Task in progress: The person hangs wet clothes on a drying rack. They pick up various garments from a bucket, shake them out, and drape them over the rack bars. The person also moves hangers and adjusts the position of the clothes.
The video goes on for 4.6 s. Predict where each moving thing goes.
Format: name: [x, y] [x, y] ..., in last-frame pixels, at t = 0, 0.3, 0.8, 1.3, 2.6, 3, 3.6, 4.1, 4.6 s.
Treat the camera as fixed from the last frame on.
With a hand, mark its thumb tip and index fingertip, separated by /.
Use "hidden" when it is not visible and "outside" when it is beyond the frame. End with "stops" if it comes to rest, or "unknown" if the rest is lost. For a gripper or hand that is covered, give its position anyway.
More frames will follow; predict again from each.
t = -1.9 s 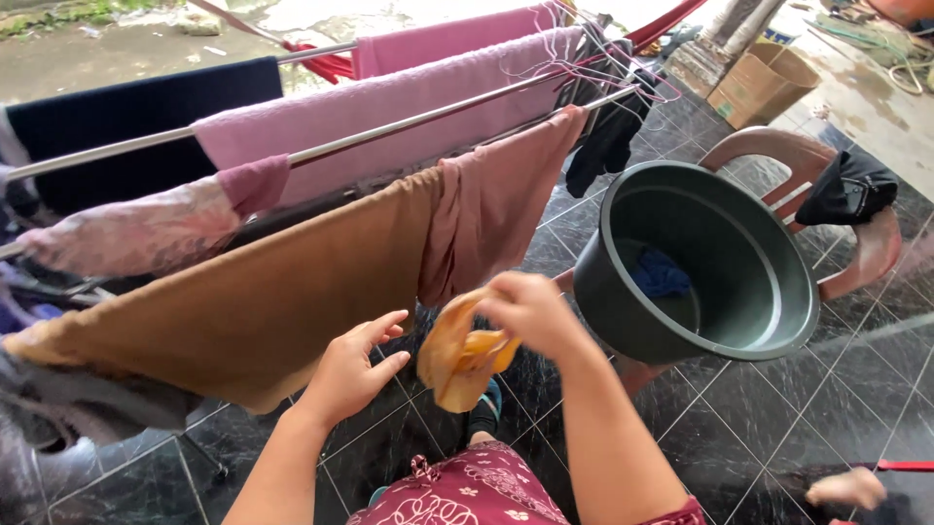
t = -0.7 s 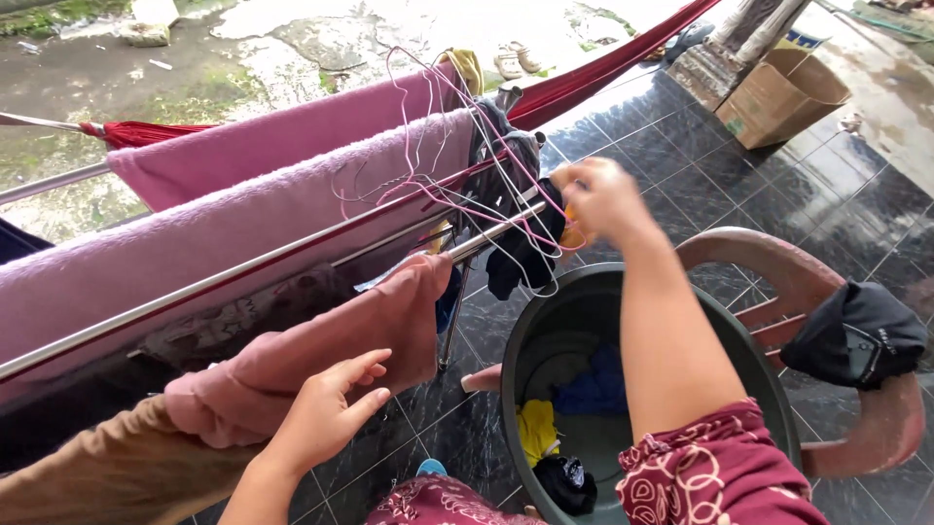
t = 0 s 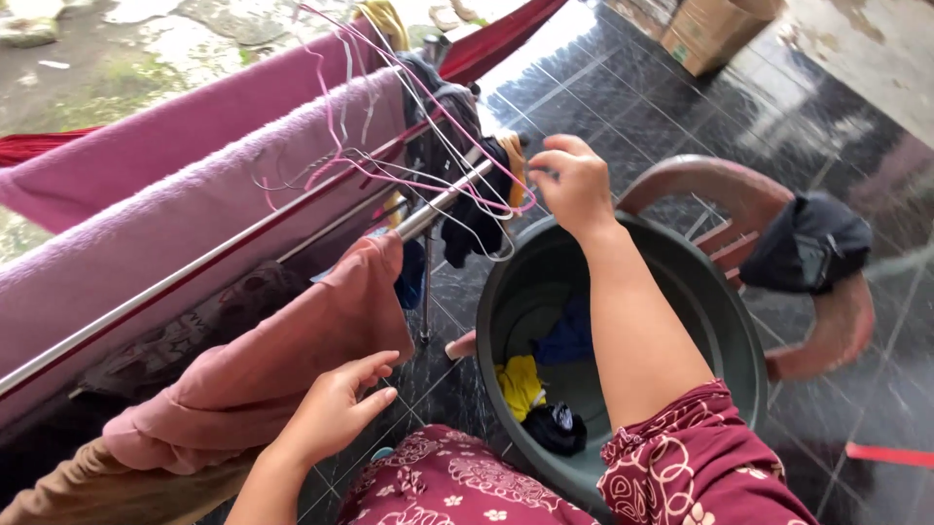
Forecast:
small black garment: [555, 427] [555, 427] [555, 427] [564, 407] [662, 317] [651, 320] [626, 370] [581, 378] [500, 418]
left hand: [392, 396]/[398, 356] [418, 395]/[426, 360] [510, 381]/[517, 358] [549, 379]/[549, 362] [569, 365]/[554, 314] [552, 333]/[549, 338] [529, 315]/[535, 321] [494, 328]/[498, 332] [368, 376]/[379, 378]
right hand: [538, 175]/[533, 170] [556, 310]/[561, 303] [563, 418]/[563, 409] [546, 445]/[554, 442] [668, 296]/[660, 298] [669, 298]/[662, 297] [643, 315]/[636, 317] [610, 394]/[605, 382] [585, 403]/[566, 379]

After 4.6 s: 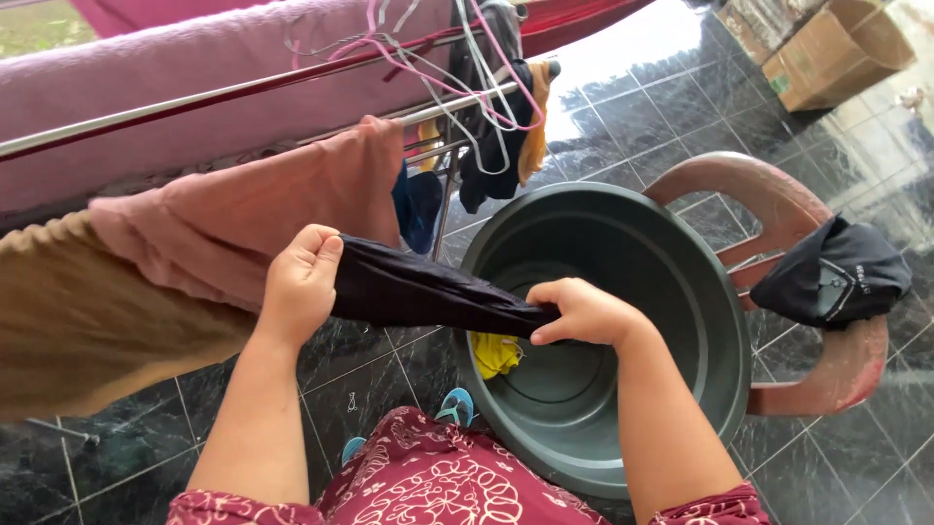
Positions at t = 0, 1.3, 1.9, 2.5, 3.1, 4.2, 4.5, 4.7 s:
small black garment: [430, 295] [363, 361] [436, 232] [412, 152] [406, 157] [416, 174] [401, 162] [392, 166]
left hand: [333, 240]/[344, 248] [278, 382]/[271, 351] [404, 263]/[421, 249] [327, 127]/[317, 93] [386, 199]/[370, 193] [370, 184]/[374, 193] [405, 181]/[383, 194] [404, 207]/[380, 207]
right hand: [533, 341]/[525, 317] [416, 346]/[405, 311] [467, 205]/[462, 195] [496, 158]/[499, 159] [463, 132]/[472, 138] [470, 124]/[475, 130] [443, 137]/[459, 124] [430, 155]/[445, 142]

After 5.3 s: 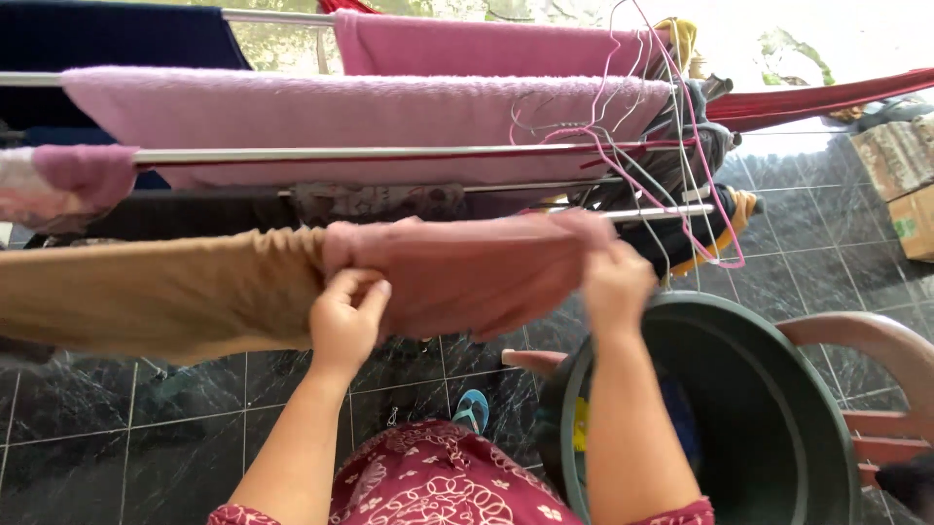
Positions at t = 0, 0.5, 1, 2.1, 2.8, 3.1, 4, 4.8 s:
yellow garment with white trim: [581, 423] [581, 423] [581, 423] [583, 410] [626, 411] [625, 395] outside outside
blue T-shirt: [679, 416] [679, 416] [679, 416] [679, 416] [646, 407] [680, 391] [507, 449] [393, 489]
dusty salmon-pink garment: [467, 273] [464, 272] [468, 243] stops
left hand: [386, 285]/[383, 278] [395, 323]/[359, 272] [434, 369]/[419, 338] [608, 426]/[618, 392] [587, 390]/[598, 371] [591, 362]/[596, 348] [379, 420]/[373, 424] [298, 429]/[289, 416]
right hand: [596, 257]/[593, 258] [570, 323]/[590, 307] [674, 455]/[676, 452] [573, 421]/[572, 412] [648, 436]/[662, 436] [697, 405]/[701, 403] [740, 389]/[738, 392] outside

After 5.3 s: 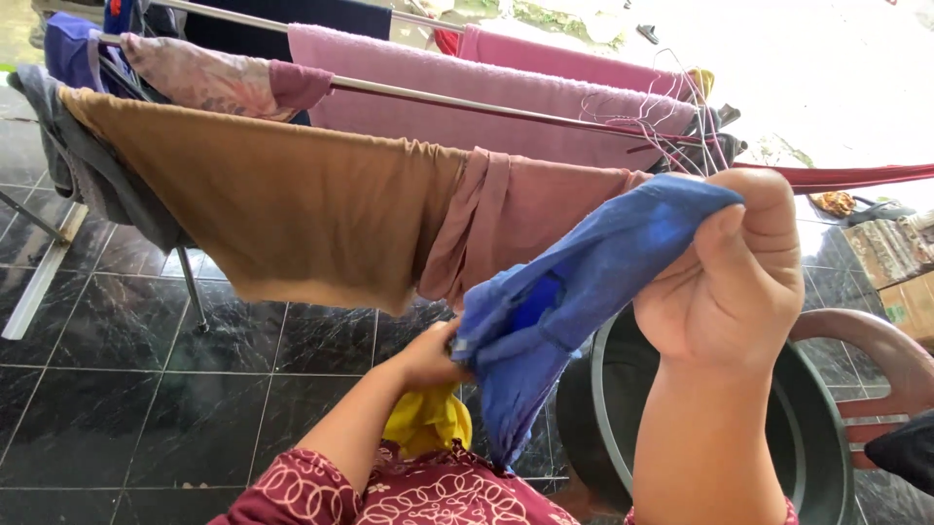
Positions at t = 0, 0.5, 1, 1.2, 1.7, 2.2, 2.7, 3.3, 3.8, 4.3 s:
yellow garment with white trim: [428, 419] [340, 398] [242, 352] [242, 356] [222, 261] [297, 377] [234, 304] [197, 300] [258, 316] [159, 108]
blue T-shirt: [562, 299] [510, 304] [443, 296] [412, 301] [472, 175] [440, 289] [441, 231] [398, 251] [473, 169] [467, 124]
left hand: [477, 381]/[486, 331] [400, 334]/[390, 342] [299, 290]/[310, 276] [274, 240]/[286, 236] [133, 99]/[128, 157] [292, 219]/[289, 214] [279, 201]/[271, 214] [192, 191]/[197, 195] [249, 194]/[282, 210] [191, 22]/[227, 5]
right hand: [727, 210]/[718, 190] [706, 216]/[707, 223] [620, 241]/[614, 240] [535, 248]/[541, 246] [856, 106]/[839, 194] [667, 178]/[655, 193] [649, 175]/[649, 175] [637, 191]/[646, 171] outside outside

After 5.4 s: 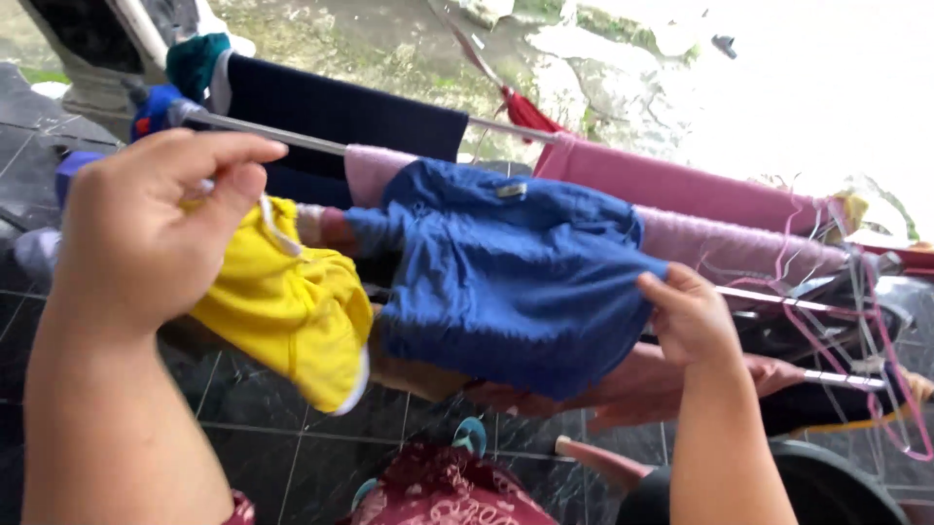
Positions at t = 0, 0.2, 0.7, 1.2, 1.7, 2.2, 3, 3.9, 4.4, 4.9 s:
yellow garment with white trim: [285, 299] [318, 330] [346, 329] [338, 305] [349, 333] [342, 312] [337, 329] [345, 317] [374, 307] [403, 227]
blue T-shirt: [511, 277] [514, 276] [526, 287] [554, 297] [529, 309] [543, 273] [557, 296] [585, 237] [584, 234] [583, 196]
left hand: [279, 176]/[293, 160] [360, 227]/[368, 244] [396, 245]/[393, 252] [371, 172]/[364, 198] [425, 303]/[439, 264] [386, 232]/[394, 222] [389, 244]/[401, 230] [498, 267]/[478, 255] [424, 192]/[431, 194] [396, 102]/[408, 111]
right hand: [633, 276]/[635, 271] [658, 270]/[653, 271] [691, 288]/[686, 286] [753, 267]/[750, 262] [633, 324]/[647, 269] [711, 282]/[711, 254] [714, 311]/[717, 284] [681, 196]/[715, 159] [836, 153]/[856, 121] [873, 148]/[863, 142]

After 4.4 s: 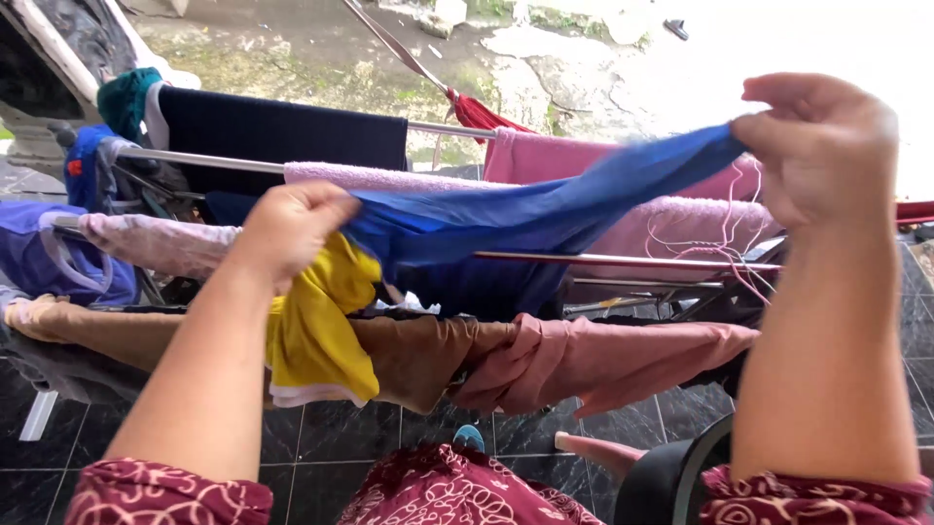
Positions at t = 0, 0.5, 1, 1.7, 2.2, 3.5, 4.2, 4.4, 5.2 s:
yellow garment with white trim: [321, 324] [346, 242] [324, 229] [310, 231] [283, 211] [315, 253] [375, 301] [361, 287] [570, 261]
blue T-shirt: [511, 226] [507, 190] [512, 193] [508, 209] [522, 193] [493, 278] [503, 356] stops
left hand: [358, 205]/[367, 207] [321, 121]/[335, 128] [367, 122]/[341, 89] [347, 112]/[342, 95] [341, 68]/[280, 76] [407, 276]/[392, 274] [438, 221]/[448, 181] [383, 232]/[400, 201] [553, 248]/[563, 177]
right hand: [732, 121]/[745, 90] [770, 113]/[759, 110] [799, 139]/[784, 113] [767, 155]/[769, 147] [824, 148]/[819, 134] [600, 293]/[597, 295] [406, 278]/[399, 227] [420, 359]/[403, 316] [575, 175]/[577, 130]

